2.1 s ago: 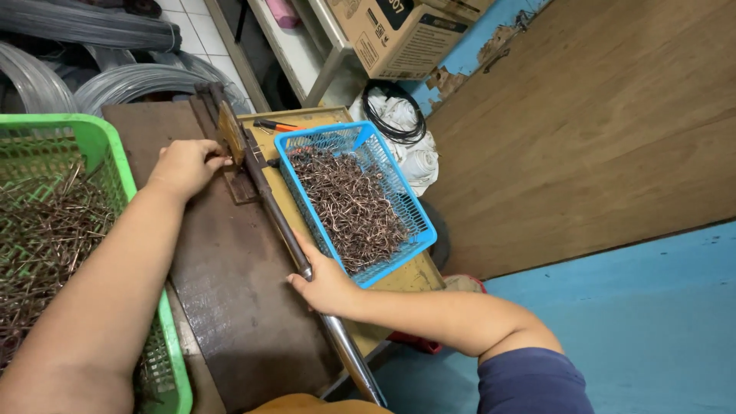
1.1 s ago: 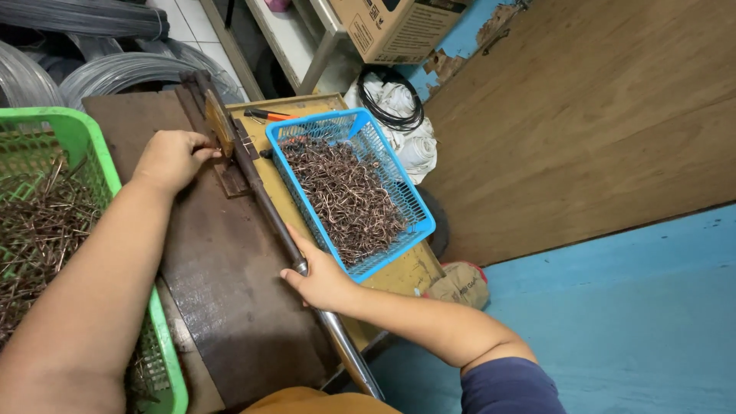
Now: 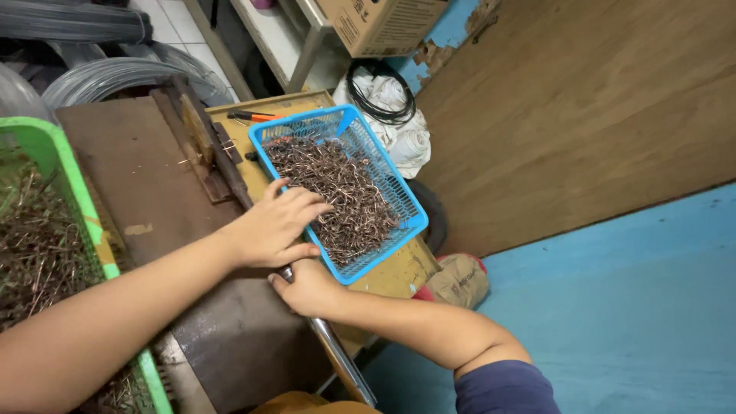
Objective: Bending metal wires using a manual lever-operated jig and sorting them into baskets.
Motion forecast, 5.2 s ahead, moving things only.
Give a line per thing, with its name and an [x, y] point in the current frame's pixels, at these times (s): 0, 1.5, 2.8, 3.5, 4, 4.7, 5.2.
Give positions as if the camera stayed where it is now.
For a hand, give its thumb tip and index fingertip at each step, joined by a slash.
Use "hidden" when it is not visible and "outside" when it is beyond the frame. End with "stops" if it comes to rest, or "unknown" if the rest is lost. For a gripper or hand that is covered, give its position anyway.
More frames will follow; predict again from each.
long steel jig lever: [269, 241] [273, 241] [265, 246] [268, 244] [289, 238] [295, 234] [267, 239]
U-shaped copper wire: [198, 158] hidden hidden [202, 157] [205, 165] [231, 204] [150, 239]
left hand: [321, 256]/[325, 206] [324, 245]/[326, 210] [255, 170]/[250, 164] [192, 156]/[191, 157] [197, 163]/[197, 164] [217, 202]/[215, 205] [129, 239]/[121, 241]
right hand: [276, 278]/[278, 255] [282, 279]/[279, 254] [273, 285]/[271, 251] [277, 281]/[273, 236] [289, 266]/[281, 215] [291, 260]/[285, 204] [277, 280]/[276, 242]

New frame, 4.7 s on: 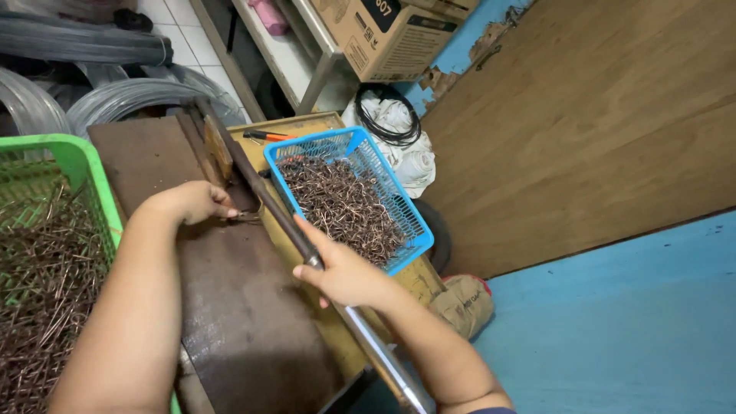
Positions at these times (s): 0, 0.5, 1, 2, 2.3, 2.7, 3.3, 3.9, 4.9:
long steel jig lever: [306, 248] [277, 253] [275, 256] [276, 255] stops
U-shaped copper wire: [243, 217] [165, 249] hidden hidden hidden hidden hidden hidden hidden
left hand: [230, 214]/[227, 217] [145, 249]/[137, 250] [190, 149]/[156, 113] [60, 289]/[11, 264] [75, 307]/[49, 277] [85, 307]/[51, 295] [57, 300]/[47, 297] [18, 288]/[9, 246] [29, 306]/[21, 292]
right hand: [301, 274]/[297, 219] [285, 293]/[286, 255] [284, 296]/[286, 263] [285, 296]/[281, 252] [283, 301]/[287, 255] stops

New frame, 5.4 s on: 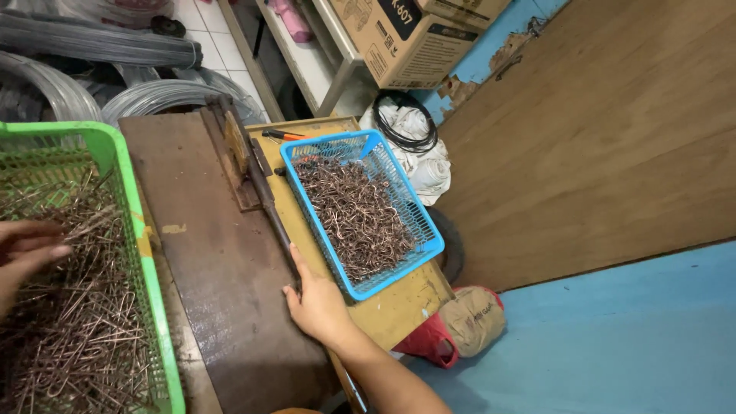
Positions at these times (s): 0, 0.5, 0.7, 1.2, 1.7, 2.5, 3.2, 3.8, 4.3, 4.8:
U-shaped copper wire: hidden [208, 200] [208, 185] [216, 170] [221, 170] [225, 168] [231, 167] stops
left hand: [65, 251]/[57, 227] [198, 201]/[203, 196] [198, 187]/[200, 183] [194, 176]/[198, 174] [201, 173]/[204, 175] [206, 170]/[204, 168] [216, 170]/[213, 168] [218, 168]/[217, 167] [261, 174]/[258, 172] [338, 237]/[333, 203]
right hand: [291, 291]/[295, 244] [297, 289]/[297, 238] [299, 281]/[296, 230] [299, 278]/[296, 229] [298, 278]/[296, 229] [295, 282]/[295, 232] [290, 283]/[289, 234] [287, 285]/[288, 236] [285, 285]/[298, 243] [280, 288]/[296, 271]

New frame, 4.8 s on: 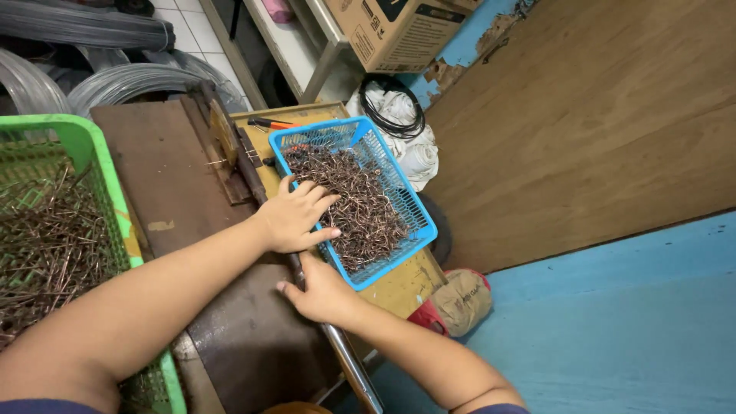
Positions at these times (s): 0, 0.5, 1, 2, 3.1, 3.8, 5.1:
long steel jig lever: [286, 248] [289, 245] [285, 240] [291, 245] [280, 239] [305, 238] [277, 240]
U-shaped copper wire: [225, 160] hidden hidden hidden [223, 158] [240, 216] [179, 247]
left hand: [338, 233]/[331, 197] [340, 235]/[336, 201] [334, 229]/[335, 196] [334, 227]/[333, 201] [213, 154]/[211, 159] [213, 204]/[217, 208] [166, 250]/[151, 267]
right hand: [281, 287]/[296, 268] [284, 276]/[292, 256] [292, 277]/[291, 245] [290, 280]/[293, 249] [287, 283]/[289, 233] [297, 269]/[302, 207] [284, 281]/[288, 253]

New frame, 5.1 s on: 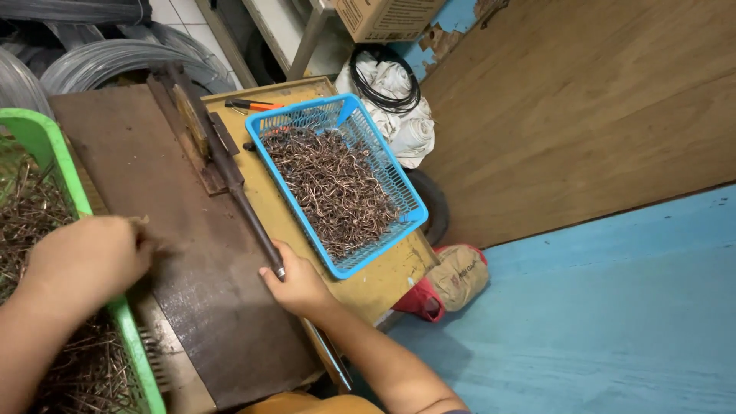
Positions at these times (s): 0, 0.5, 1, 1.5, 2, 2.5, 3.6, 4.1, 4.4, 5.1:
left hand: [141, 249]/[129, 265] [68, 179]/[36, 110] unknown

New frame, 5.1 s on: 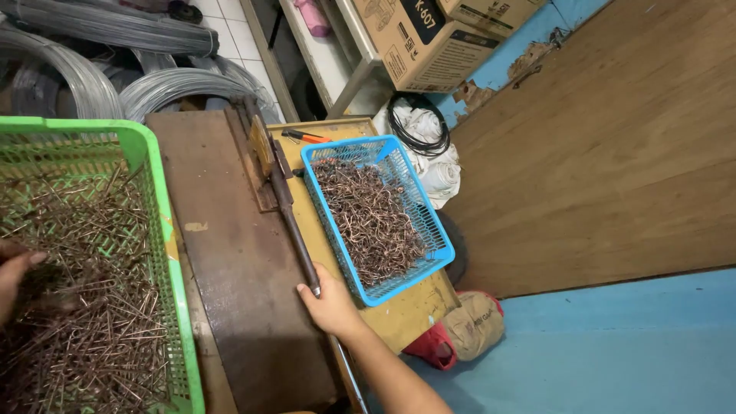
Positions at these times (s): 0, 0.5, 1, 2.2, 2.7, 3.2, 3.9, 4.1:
left hand: [50, 245]/[33, 246] [103, 280]/[83, 257] [76, 268]/[65, 266] [21, 229]/[21, 193] [31, 232]/[19, 193] [145, 297]/[148, 259] [112, 295]/[117, 272] [108, 295]/[115, 281]

